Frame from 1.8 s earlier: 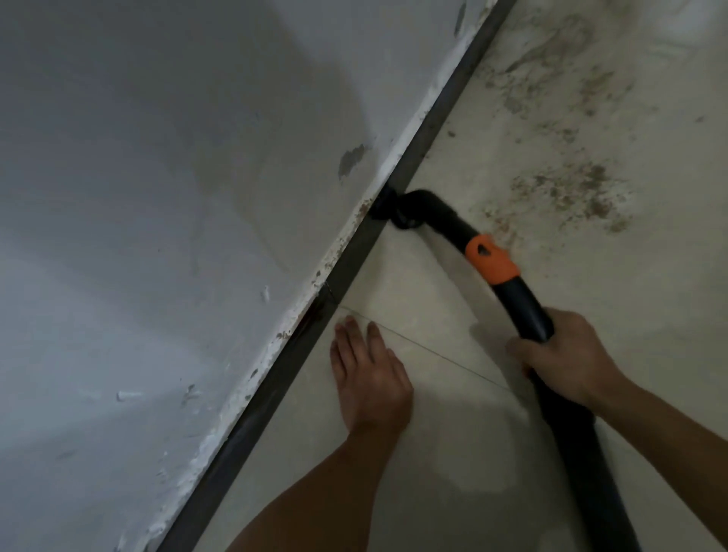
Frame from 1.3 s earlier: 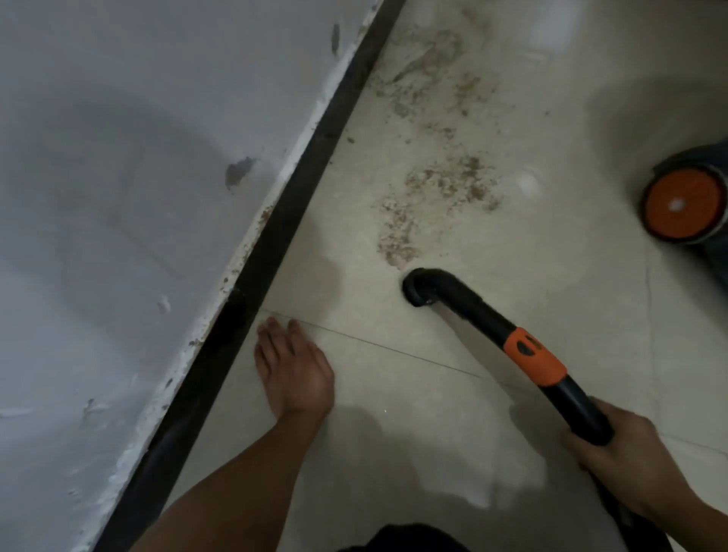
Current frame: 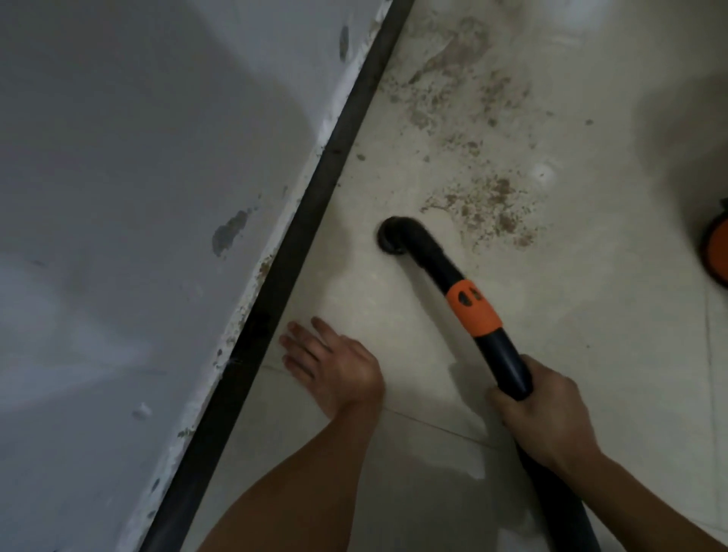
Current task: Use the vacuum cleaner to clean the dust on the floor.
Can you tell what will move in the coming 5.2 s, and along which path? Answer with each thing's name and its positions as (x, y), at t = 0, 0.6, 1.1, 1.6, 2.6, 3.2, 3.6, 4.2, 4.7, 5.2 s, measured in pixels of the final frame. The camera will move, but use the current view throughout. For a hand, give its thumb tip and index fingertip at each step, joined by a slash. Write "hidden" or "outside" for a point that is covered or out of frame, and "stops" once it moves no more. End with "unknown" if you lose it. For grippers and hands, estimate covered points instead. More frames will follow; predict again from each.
black vacuum wand with orange collar and brush nozzle: (474, 308) (506, 342) (566, 367) (694, 342) (609, 301) (610, 284) (571, 243) (530, 204) (493, 178) (440, 187)
left hand: (341, 342)/(316, 327) (343, 344)/(313, 326) (341, 343)/(314, 324) (410, 310)/(379, 293) (412, 313)/(378, 299) (414, 308)/(381, 296) (414, 310)/(380, 297) (416, 312)/(386, 301) (419, 314)/(389, 304) (417, 313)/(383, 301)
right hand: (492, 394)/(505, 387) (538, 429)/(557, 419) (589, 454)/(608, 450) (681, 434)/(701, 432) (639, 378)/(644, 358) (641, 377)/(638, 350) (590, 333)/(597, 326) (549, 279)/(561, 271) (523, 247)/(529, 238) (483, 253)/(487, 244)

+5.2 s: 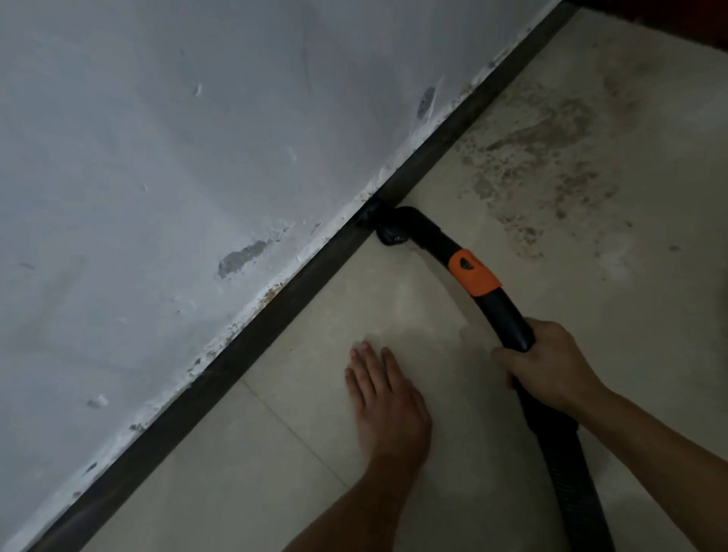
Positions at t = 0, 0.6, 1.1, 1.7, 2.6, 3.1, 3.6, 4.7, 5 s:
black vacuum wand with orange collar and brush nozzle: (474, 273) (498, 299) (605, 359) (599, 357) (456, 307) (669, 383) outside (646, 333) (631, 301)
left hand: (409, 388)/(382, 361) (410, 381)/(381, 352) (403, 397)/(384, 345) (441, 307)/(431, 280) (347, 343)/(354, 321) (396, 310)/(394, 297) (446, 282)/(425, 261) stops
right hand: (497, 358)/(504, 351) (516, 386)/(524, 377) (603, 444)/(615, 454) (593, 433)/(612, 444) (471, 387)/(478, 379) (650, 467)/(663, 463) (726, 401)/outside (643, 410)/(651, 400) (623, 372)/(635, 369)

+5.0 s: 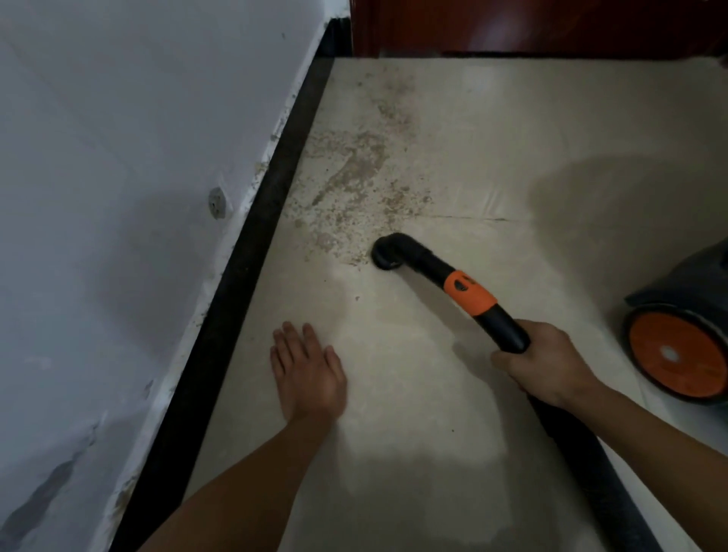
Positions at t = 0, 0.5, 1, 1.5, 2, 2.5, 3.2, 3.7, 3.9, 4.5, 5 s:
black vacuum wand with orange collar and brush nozzle: (470, 294) (425, 276) (369, 219) (373, 240) (366, 265) (473, 330) (345, 267) (551, 291) (589, 272) (502, 233) (484, 218)
left hand: (327, 351)/(302, 335) (326, 350)/(304, 333) (326, 345)/(307, 333) (326, 350)/(305, 333) (325, 350)/(305, 334) (322, 349)/(303, 334) (318, 354)/(300, 339) (317, 359)/(301, 347) (329, 349)/(317, 329) (322, 272)/(302, 266) (321, 267)/(303, 260)
right hand: (497, 358)/(502, 351) (451, 335)/(456, 325) (387, 270)/(395, 267) (406, 290)/(410, 285) (400, 320)/(402, 310) (522, 404)/(515, 394) (375, 323)/(377, 310) (568, 362)/(577, 360) (587, 338)/(600, 340) (518, 291)/(521, 284) (497, 272)/(498, 260)

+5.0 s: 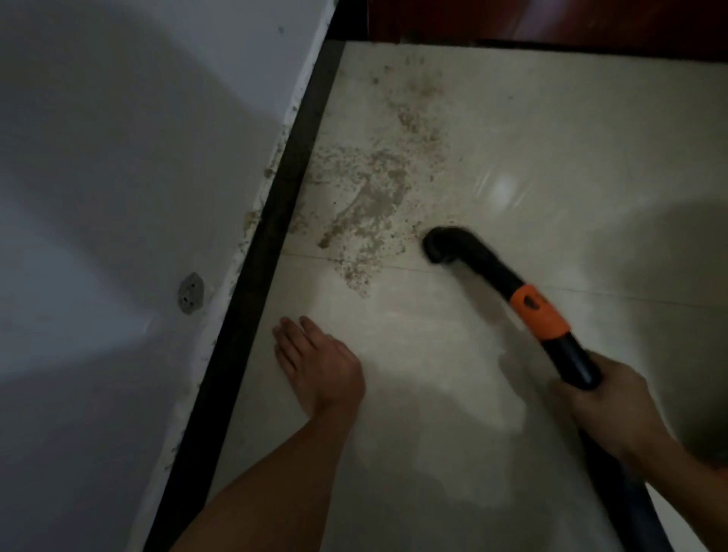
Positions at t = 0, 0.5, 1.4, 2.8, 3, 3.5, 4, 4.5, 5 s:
black vacuum wand with orange collar and brush nozzle: (539, 313) (496, 295) (438, 291) (447, 328) (441, 314) (537, 275) (482, 234) (435, 229) (389, 178)
left hand: (327, 342)/(304, 326) (327, 344)/(301, 327) (328, 344)/(305, 326) (326, 340)/(304, 324) (324, 344)/(303, 329) (341, 299)/(311, 285) (342, 287)/(314, 282) stops
right hand: (552, 390)/(557, 378) (522, 377)/(522, 361) (465, 356)/(465, 337) (486, 399)/(480, 390) (475, 385)/(485, 379) (549, 350)/(557, 352) (494, 297)/(500, 290) (458, 288)/(462, 276) (404, 233)/(410, 226)

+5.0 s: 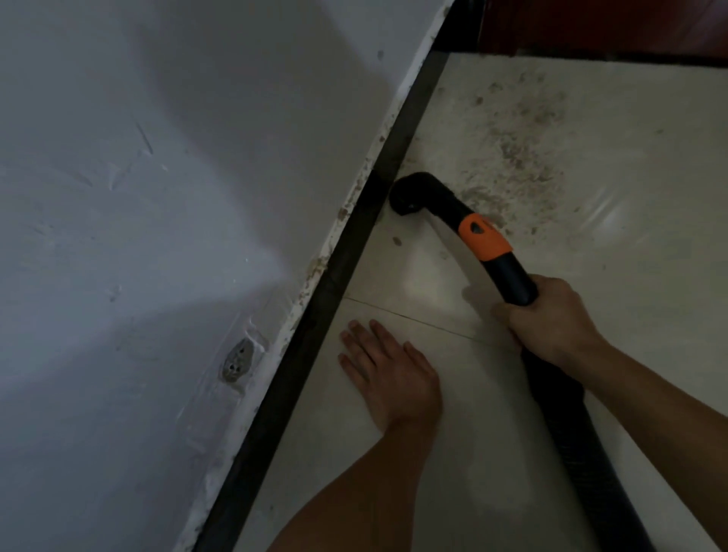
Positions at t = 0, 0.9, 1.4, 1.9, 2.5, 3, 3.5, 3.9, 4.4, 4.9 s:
black vacuum wand with orange collar and brush nozzle: (485, 238) (542, 338) outside (593, 291) (496, 217) (555, 280) (498, 202) (475, 289) (423, 515) outside
left hand: (406, 350)/(376, 332) (403, 351)/(372, 333) (404, 349)/(370, 329) (408, 352)/(375, 334) (407, 350)/(377, 332) (404, 349)/(375, 331) (408, 351)/(380, 335) (404, 361)/(373, 326) outside/(310, 526) outside
right hand: (493, 309)/(502, 301) (569, 425)/(576, 410) outside (593, 372)/(604, 365) (503, 285)/(512, 276) (569, 363)/(579, 354) (499, 293)/(508, 287) (495, 394)/(504, 388) outside outside

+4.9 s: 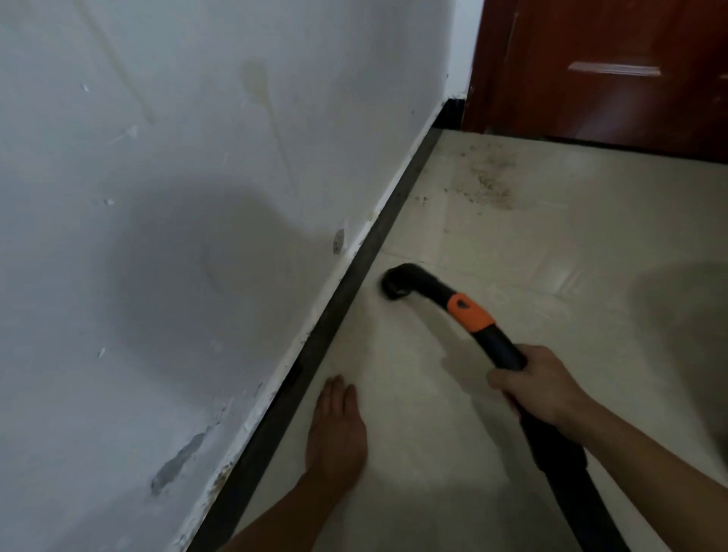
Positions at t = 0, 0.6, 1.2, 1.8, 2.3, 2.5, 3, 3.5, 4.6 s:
black vacuum wand with orange collar and brush nozzle: (471, 313) (580, 275) (693, 246) hidden hidden hidden outside outside (605, 207)
left hand: (343, 435)/(345, 412) (438, 330)/(417, 315) (559, 201)/(564, 253) unknown
right hand: (493, 383)/(501, 381) (578, 330)/(588, 323) outside unknown

